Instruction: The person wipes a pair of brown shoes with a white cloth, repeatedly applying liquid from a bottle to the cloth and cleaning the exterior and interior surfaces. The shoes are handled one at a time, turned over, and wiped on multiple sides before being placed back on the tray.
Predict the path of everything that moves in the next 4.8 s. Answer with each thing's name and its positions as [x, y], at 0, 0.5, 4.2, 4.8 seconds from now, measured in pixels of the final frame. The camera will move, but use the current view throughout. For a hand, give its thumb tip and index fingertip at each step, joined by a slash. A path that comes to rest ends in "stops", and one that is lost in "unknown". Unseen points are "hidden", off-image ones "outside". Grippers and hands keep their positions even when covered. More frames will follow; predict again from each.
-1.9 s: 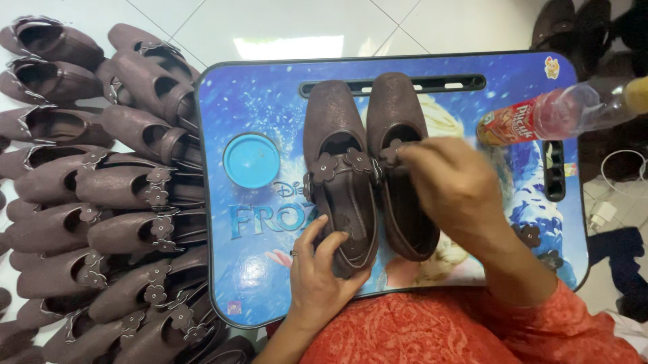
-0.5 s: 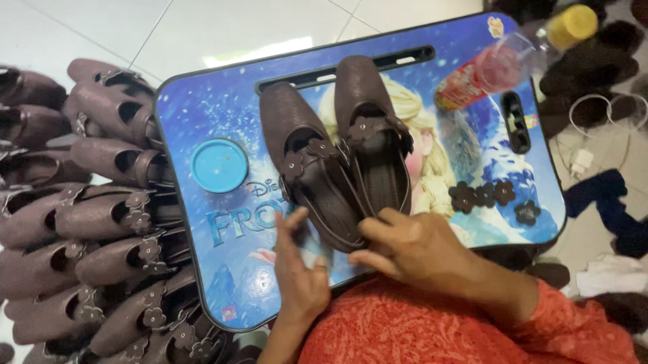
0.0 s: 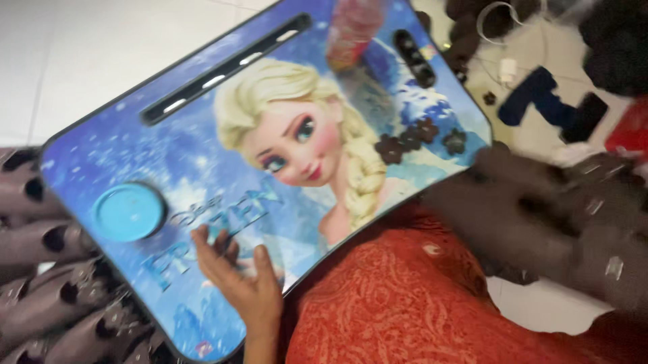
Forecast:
brown flower-strap shoe: hidden hidden [370, 166] [202, 141]
brown flower-strap shoe: hidden hidden [398, 84] [279, 111]
left hand: [259, 245]/[192, 234] [238, 254]/[185, 242] [240, 241]/[217, 211] [259, 237]/[218, 210]

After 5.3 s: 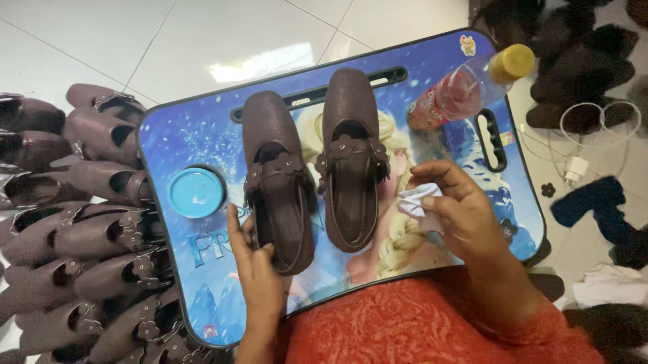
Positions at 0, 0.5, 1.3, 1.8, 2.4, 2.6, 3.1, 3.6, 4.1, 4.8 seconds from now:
brown flower-strap shoe: [351, 160] [351, 160] [351, 160] [351, 160] [351, 160] [351, 160] [351, 160] [351, 160] [349, 157] [362, 174]
small white cloth: [417, 200] [411, 201] [402, 216] [417, 222] [537, 62] [523, 59] [592, 71] [547, 115] [534, 36] [409, 187]
plastic bottle with red label and yellow cap: [468, 89] [468, 89] [468, 89] [468, 89] [468, 89] [468, 89] [492, 88] [484, 107] [469, 88] [474, 88]
left hand: [267, 247]/[229, 206] [269, 221]/[229, 194] [394, 225]/[392, 202] [403, 232]/[402, 210] [376, 250]/[364, 213] [368, 248]/[350, 203] [355, 247]/[320, 197] [337, 220]/[311, 182] [336, 198]/[308, 168] [339, 204]/[366, 198]
right hand: [428, 203]/[418, 174] [420, 210]/[410, 188] [415, 223]/[412, 205] [430, 229]/[429, 221] [524, 67]/[528, 54] [514, 64]/[520, 46] [584, 52]/[592, 55] [584, 73]/[577, 73] [525, 71]/[539, 45] [419, 199]/[414, 181]

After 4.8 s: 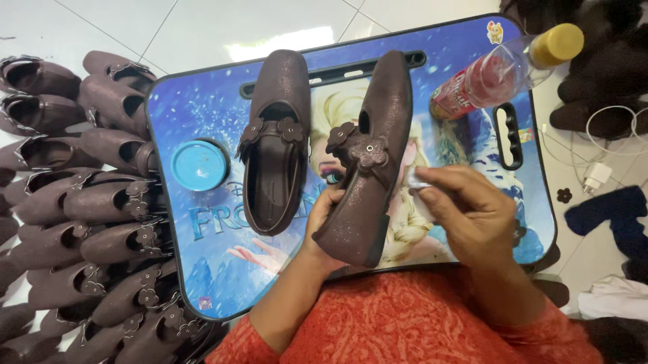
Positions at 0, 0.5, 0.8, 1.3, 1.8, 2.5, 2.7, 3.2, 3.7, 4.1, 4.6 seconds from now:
brown flower-strap shoe: [370, 162] [361, 153] [391, 140] [391, 141] [375, 151] [348, 129] [371, 136] [353, 156] [363, 170] [371, 197] [350, 242]
small white cloth: [417, 179] [386, 231] [433, 221] [392, 230] [398, 178] [413, 203] [389, 195] [424, 187] [365, 192] [430, 136] [385, 216]
left hand: [343, 191]/[372, 188] [336, 180]/[366, 177] [351, 147]/[381, 137] [362, 148]/[363, 132] [325, 155]/[381, 157] [334, 157]/[334, 128] [355, 184]/[345, 146] [333, 203]/[323, 162] [338, 225]/[329, 178] [345, 249]/[335, 197] [312, 265]/[347, 160]
right hand: [426, 192]/[423, 173] [393, 245]/[390, 234] [441, 225]/[441, 217] [403, 239]/[397, 227] [408, 191]/[406, 175] [408, 206]/[410, 198] [393, 205]/[394, 197] [418, 200]/[416, 190] [370, 207]/[364, 198] [416, 111]/[413, 108] [382, 220]/[388, 213]

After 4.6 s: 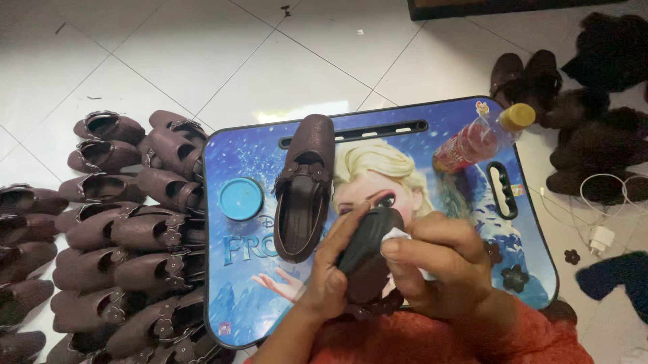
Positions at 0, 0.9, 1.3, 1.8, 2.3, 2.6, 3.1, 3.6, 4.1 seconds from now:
brown flower-strap shoe: [370, 258] [364, 264] [347, 252] [346, 219] [356, 196] [342, 198] [345, 204] [370, 203] [373, 203]
small white cloth: [397, 243] [406, 223] [381, 206] [555, 140] [521, 137] [581, 145] [585, 135] [522, 114] [397, 190]
plastic bottle with red label and yellow cap: [479, 140] [479, 140] [479, 140] [479, 140] [487, 139] [521, 132] [507, 135] [483, 140] [483, 140]
left hand: [338, 277]/[365, 202] [317, 269]/[365, 215] [296, 225]/[351, 215] [305, 229]/[338, 162] [317, 221]/[337, 144] [336, 232]/[295, 143] [350, 213]/[317, 150] [377, 202]/[366, 151] [384, 210]/[384, 153]
right hand: [394, 248]/[400, 239] [398, 231]/[405, 225] [379, 213]/[384, 203] [551, 125]/[558, 115] [499, 128]/[518, 118] [592, 115]/[599, 113] [554, 119]/[572, 118] [519, 123]/[527, 110] [385, 192]/[391, 179]

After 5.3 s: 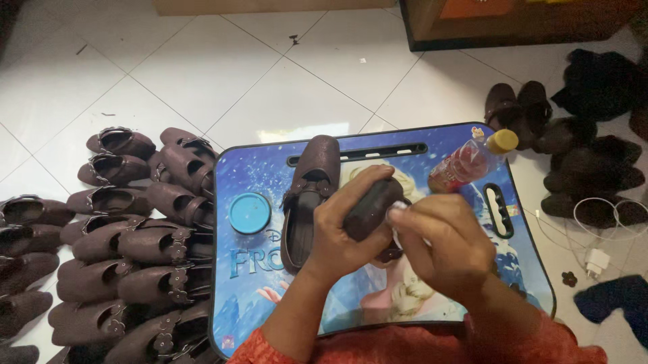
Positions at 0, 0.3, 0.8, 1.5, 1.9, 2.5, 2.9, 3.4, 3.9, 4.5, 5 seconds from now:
brown flower-strap shoe: [375, 215] [373, 214] [361, 222] [365, 254] [374, 252] [372, 246] [360, 235] [367, 231] [367, 231] [399, 214] [390, 193]
small white cloth: [398, 210] [390, 214] [384, 198] [376, 207] [396, 204] [398, 165] [385, 197] [429, 240] [463, 201] [517, 139] hidden
left hand: [392, 221]/[385, 169] [390, 222]/[380, 170] [333, 224]/[378, 172] [348, 186]/[376, 199] [358, 184]/[369, 203] [352, 176]/[362, 195] [332, 156]/[356, 175] [343, 149]/[358, 173] [336, 151]/[351, 176] [380, 127]/[378, 160] [360, 130]/[347, 116]
right hand: [398, 216]/[401, 213] [397, 210]/[401, 204] [372, 194]/[377, 183] [391, 207]/[383, 194] [401, 203]/[398, 190] [395, 171]/[391, 159] [389, 205]/[388, 196] [437, 247]/[433, 236] [443, 282]/[436, 271] [521, 141]/[525, 136] [496, 151]/[508, 139]

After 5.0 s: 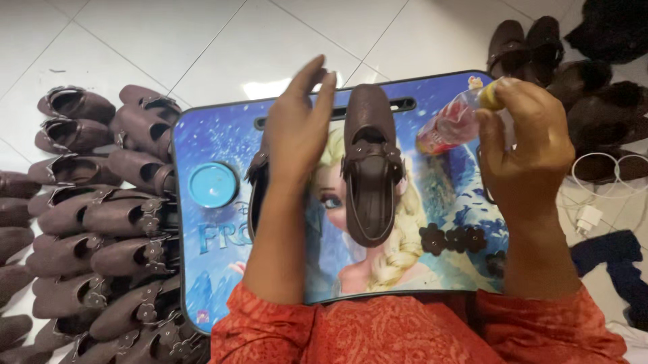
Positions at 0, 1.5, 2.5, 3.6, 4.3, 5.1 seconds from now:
brown flower-strap shoe: [259, 182] [248, 197] [256, 211] [280, 177] [281, 169] [277, 174]
small white cloth: hidden [515, 84] [295, 200] [316, 100] [289, 198] [361, 233]
left hand: [331, 81]/[317, 64] [259, 136]/[252, 104] [311, 200]/[282, 162] [260, 202]/[285, 144] [270, 178]/[290, 164] [245, 181]/[300, 161]
right hand: [489, 105]/[504, 91] [504, 111]/[523, 91] [297, 198]/[288, 197] [331, 106]/[331, 101] [301, 211]/[289, 204] [362, 227]/[354, 218]

